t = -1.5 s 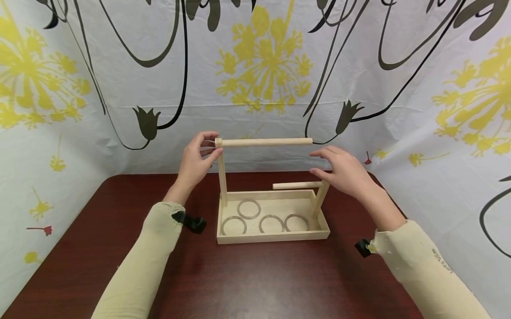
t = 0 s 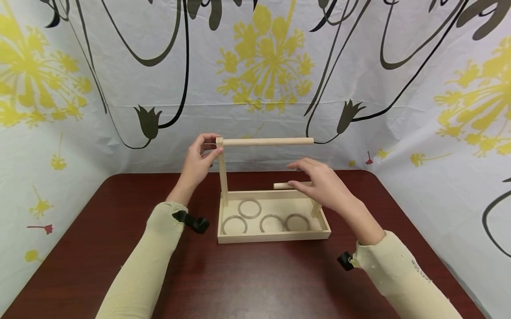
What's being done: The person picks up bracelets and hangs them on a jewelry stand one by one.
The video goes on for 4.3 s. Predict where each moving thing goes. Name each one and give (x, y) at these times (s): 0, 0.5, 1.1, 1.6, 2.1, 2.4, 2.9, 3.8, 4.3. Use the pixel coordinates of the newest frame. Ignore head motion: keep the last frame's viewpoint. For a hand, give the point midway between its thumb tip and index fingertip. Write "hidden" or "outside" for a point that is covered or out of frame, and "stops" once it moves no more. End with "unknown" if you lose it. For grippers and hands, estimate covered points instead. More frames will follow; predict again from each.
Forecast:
right hand: (292, 175) (286, 179) (279, 185) (274, 190) (267, 196) (263, 202) (255, 207) (253, 201) (256, 197)

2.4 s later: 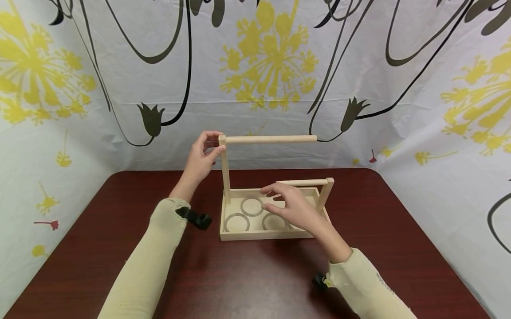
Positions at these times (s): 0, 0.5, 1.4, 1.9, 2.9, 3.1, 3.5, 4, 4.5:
right hand: (265, 200) (258, 205) (255, 199) (258, 195) (255, 203) (258, 205) (255, 207) (255, 205) (250, 203)

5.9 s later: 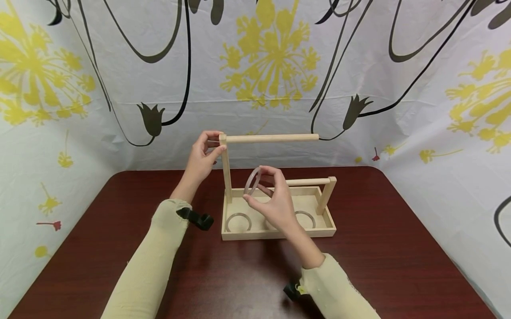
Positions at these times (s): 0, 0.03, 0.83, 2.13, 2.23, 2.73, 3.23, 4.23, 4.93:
translucent pale pink bangle: (252, 182) (253, 181) (275, 167) (313, 142) (314, 141) (314, 141) (311, 141) (298, 141) (288, 143)
right hand: (256, 182) (257, 182) (279, 167) (317, 141) (317, 140) (317, 140) (315, 140) (303, 144) (293, 145)

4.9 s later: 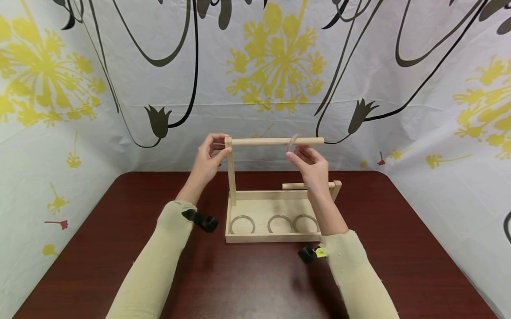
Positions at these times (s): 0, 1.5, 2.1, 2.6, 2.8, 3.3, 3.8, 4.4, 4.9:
translucent pale pink bangle: (293, 146) (279, 148) stops
right hand: (298, 148) (283, 150) (284, 150) (288, 151) (289, 152) (292, 155) (292, 161) (283, 172) (268, 187)

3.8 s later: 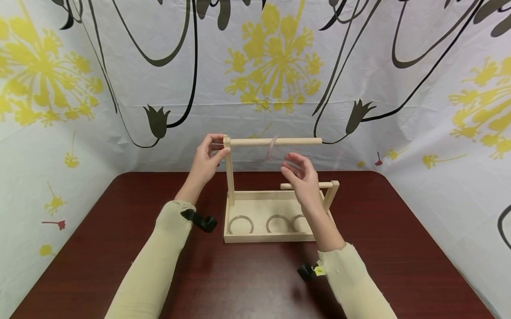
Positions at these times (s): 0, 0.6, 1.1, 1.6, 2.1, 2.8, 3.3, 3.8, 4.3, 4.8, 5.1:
translucent pale pink bangle: (241, 226) (241, 226) (241, 226) (241, 226) (241, 226) (241, 226) (242, 221) (242, 220) (244, 213) stops
right hand: (291, 161) (282, 171) (266, 186) (255, 200) (250, 209) (246, 221) (246, 220) (245, 217) (246, 210) stops

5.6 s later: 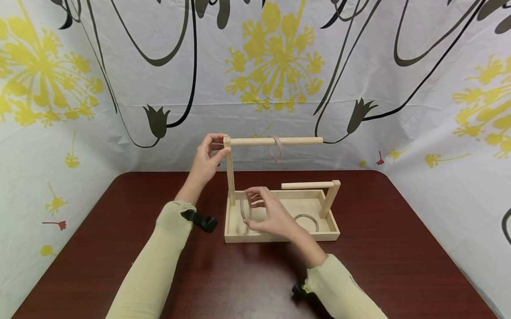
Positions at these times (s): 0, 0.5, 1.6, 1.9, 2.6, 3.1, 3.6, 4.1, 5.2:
translucent pale pink bangle: (246, 207) (248, 204) (268, 183) (276, 179) (292, 170) (307, 161) (317, 152) (319, 149) (316, 145)
right hand: (250, 206) (252, 204) (273, 183) (280, 179) (297, 170) (312, 161) (322, 152) (325, 147) (322, 145)

